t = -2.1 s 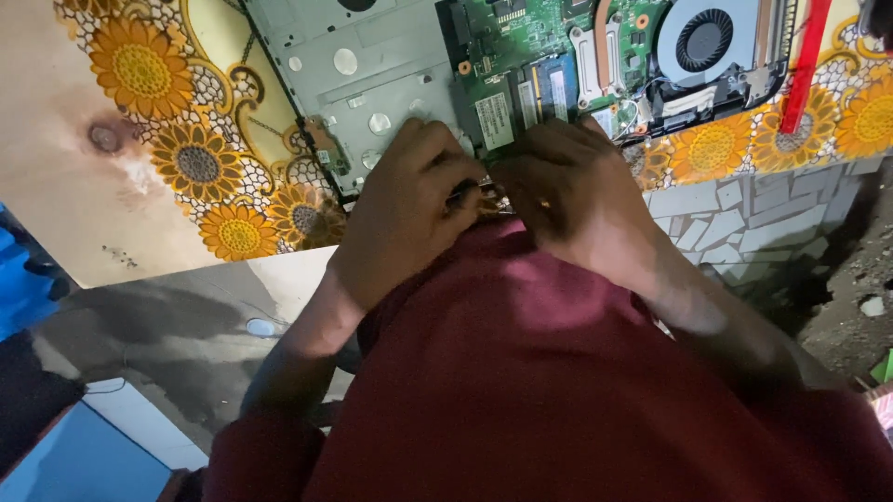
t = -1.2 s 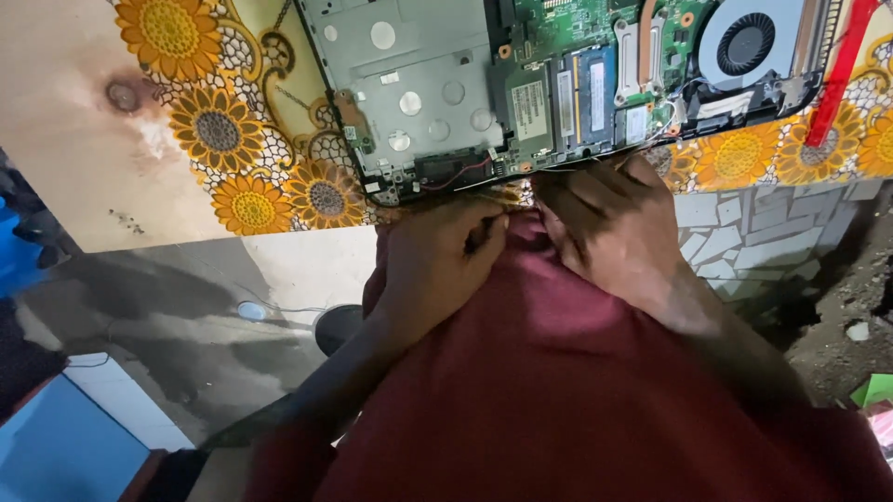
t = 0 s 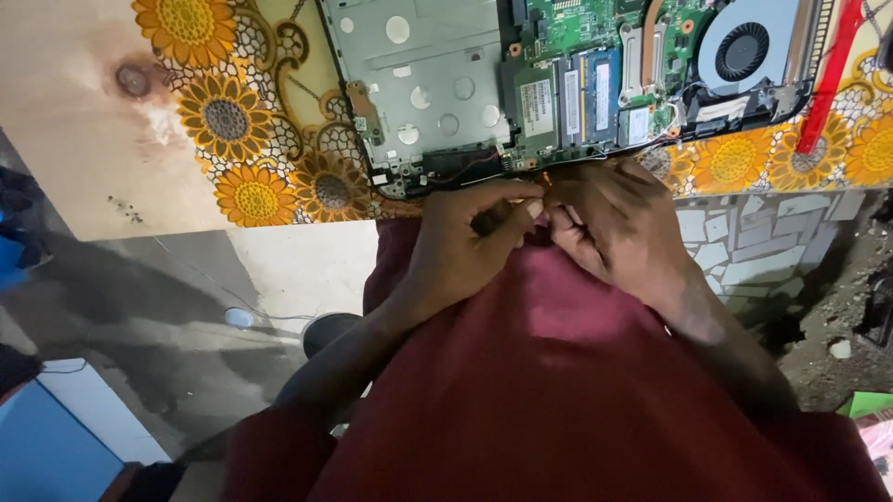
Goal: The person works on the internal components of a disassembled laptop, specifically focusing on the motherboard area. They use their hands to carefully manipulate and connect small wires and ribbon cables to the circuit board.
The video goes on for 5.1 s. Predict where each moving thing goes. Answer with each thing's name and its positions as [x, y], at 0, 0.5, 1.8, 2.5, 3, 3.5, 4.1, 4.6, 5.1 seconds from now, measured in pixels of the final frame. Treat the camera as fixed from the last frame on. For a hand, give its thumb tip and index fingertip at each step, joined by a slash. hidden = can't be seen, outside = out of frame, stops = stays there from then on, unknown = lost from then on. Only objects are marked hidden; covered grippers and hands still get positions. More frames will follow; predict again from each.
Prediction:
left hand: [535, 204]/[545, 184] [529, 191]/[533, 187] [530, 173]/[529, 177] [526, 175]/[529, 184] [521, 181]/[518, 166] [527, 171]/[531, 155] [526, 183]/[531, 161] [525, 174]/[527, 160] [523, 167]/[524, 157]
right hand: [554, 198]/[550, 192] [556, 206]/[547, 190] [562, 194]/[550, 181] [575, 201]/[552, 175] [548, 202]/[545, 177] [545, 183]/[546, 175] [542, 182]/[540, 174] [551, 171]/[541, 158] [540, 164]/[541, 159]

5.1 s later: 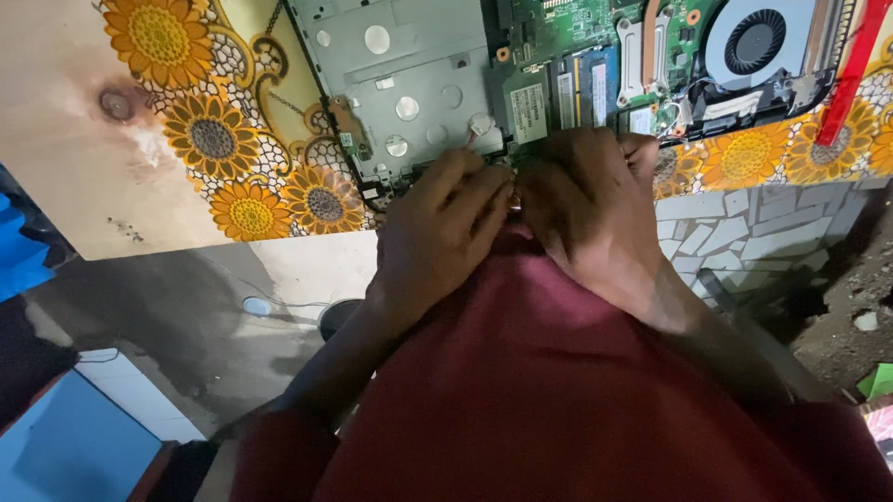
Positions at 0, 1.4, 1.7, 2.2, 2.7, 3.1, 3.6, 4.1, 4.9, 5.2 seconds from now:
left hand: [509, 184]/[510, 174] [501, 187]/[499, 179] [502, 188]/[501, 177] [506, 188]/[500, 172] [505, 187]/[502, 187] [505, 187]/[498, 191] [502, 183]/[504, 166] stops

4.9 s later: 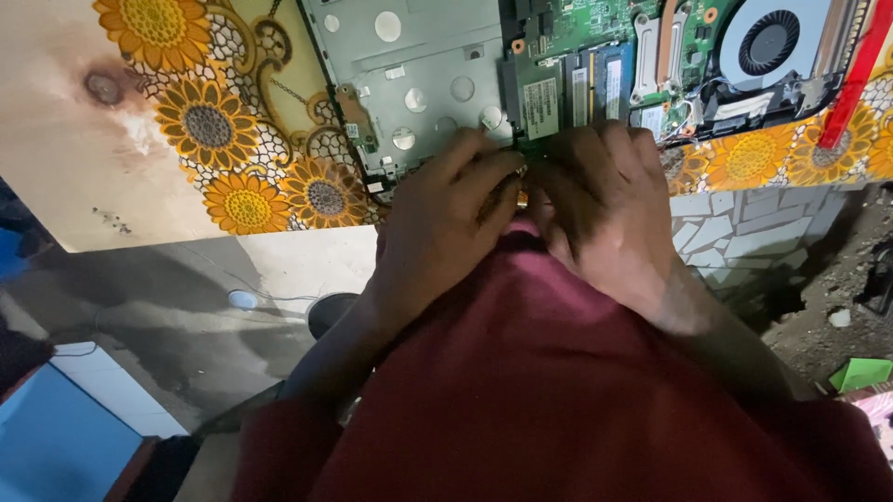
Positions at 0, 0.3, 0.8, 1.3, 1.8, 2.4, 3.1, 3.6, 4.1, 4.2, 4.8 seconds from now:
left hand: [515, 186]/[520, 157] [517, 186]/[518, 162] [518, 182]/[521, 157] [518, 182]/[519, 155] [521, 181]/[519, 158] [520, 181]/[523, 160] [499, 178]/[520, 126] [508, 178]/[521, 156] [507, 180]/[513, 168] stops
right hand: [531, 179]/[534, 168] [538, 178]/[542, 168] [544, 194]/[544, 171] [533, 175]/[539, 172] [536, 180]/[542, 171] [537, 179]/[541, 171] [537, 184]/[539, 175] [538, 179]/[537, 177] [538, 183]/[538, 175] [539, 186]/[537, 179] [543, 187]/[545, 183]

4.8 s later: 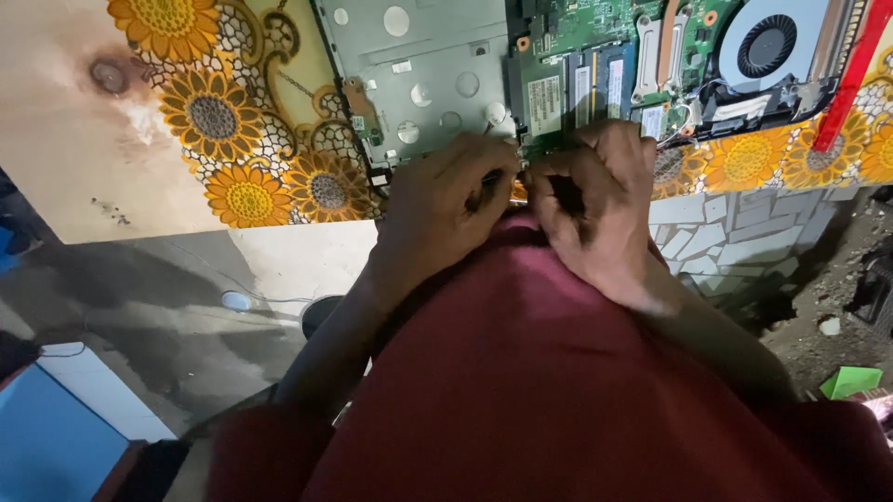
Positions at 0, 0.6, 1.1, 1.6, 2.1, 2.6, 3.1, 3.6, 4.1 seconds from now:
left hand: [512, 170]/[514, 166] [506, 170]/[503, 170] [505, 169]/[508, 162] [499, 168]/[494, 184] [489, 171]/[484, 191] [503, 169]/[504, 181] [502, 162]/[493, 154] [512, 177]/[516, 157] [513, 171]/[514, 155]
right hand: [547, 181]/[549, 178] [521, 159]/[521, 163] [537, 175]/[536, 164] [527, 172]/[533, 181] [518, 157]/[533, 173] [539, 179]/[538, 166] [542, 185]/[562, 181] [537, 181]/[561, 182] [538, 178]/[543, 179]

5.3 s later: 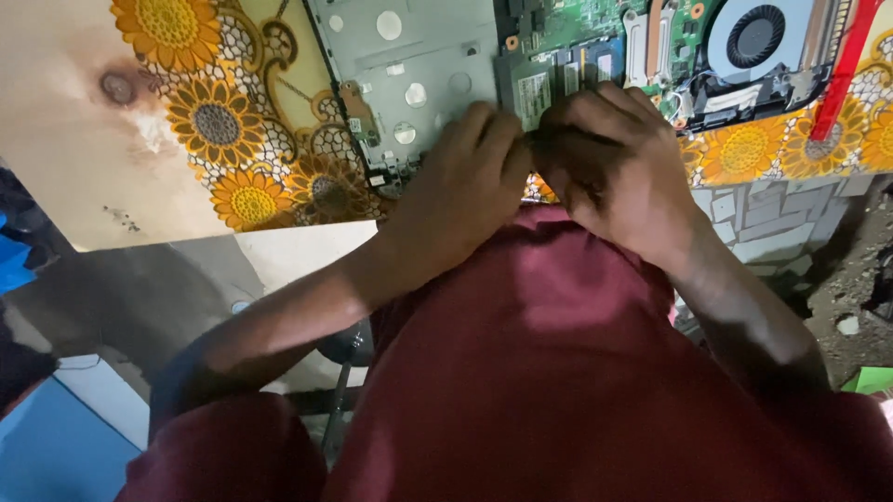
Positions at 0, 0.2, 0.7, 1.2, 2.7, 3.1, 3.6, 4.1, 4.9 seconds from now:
thin black and white wire: [530, 146] [520, 152] [518, 152] [517, 159] [585, 198] [600, 196] [593, 188] [520, 181] [524, 204]
left hand: [508, 149]/[507, 145] [511, 165]/[506, 149] [521, 166]/[506, 144] [515, 166]/[509, 149] [569, 199]/[574, 190] [578, 195]/[592, 187] [574, 196]/[579, 185] [505, 186]/[499, 180] [518, 196]/[505, 194]
right hand: [549, 160]/[539, 155] [538, 156]/[532, 155] [522, 158]/[533, 161] [527, 159]/[522, 151] [581, 198]/[591, 182] [591, 195]/[588, 181] [591, 193]/[583, 183] [545, 192]/[545, 182] [521, 204]/[529, 205]

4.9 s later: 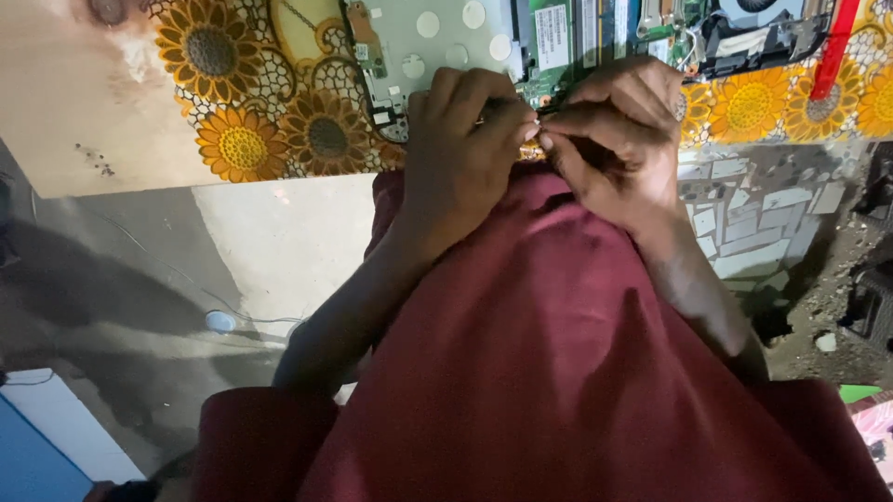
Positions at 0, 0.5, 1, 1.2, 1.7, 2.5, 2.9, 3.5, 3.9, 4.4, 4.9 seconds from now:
thin black and white wire: [540, 124] [538, 130] [534, 132] [536, 132] [537, 138] [550, 139] [546, 139] [548, 124] [543, 117] [544, 102] [532, 99]
left hand: [534, 115]/[520, 115] [523, 118]/[521, 83] [501, 118]/[514, 115] [513, 118]/[515, 115] [512, 125]/[518, 117] [535, 136]/[548, 132] [540, 125]/[528, 142] [541, 125]/[536, 124] [541, 117]/[539, 114] [538, 101]/[535, 101] [523, 100]/[532, 75]
right hand: [537, 124]/[546, 125] [547, 136]/[557, 133] [542, 142]/[554, 126] [547, 143]/[560, 133] [549, 151]/[555, 141] [548, 139]/[557, 136] [554, 160]/[552, 139] [545, 137]/[572, 148] [547, 123]/[553, 123] [549, 113]/[553, 109] [555, 116]/[553, 104]

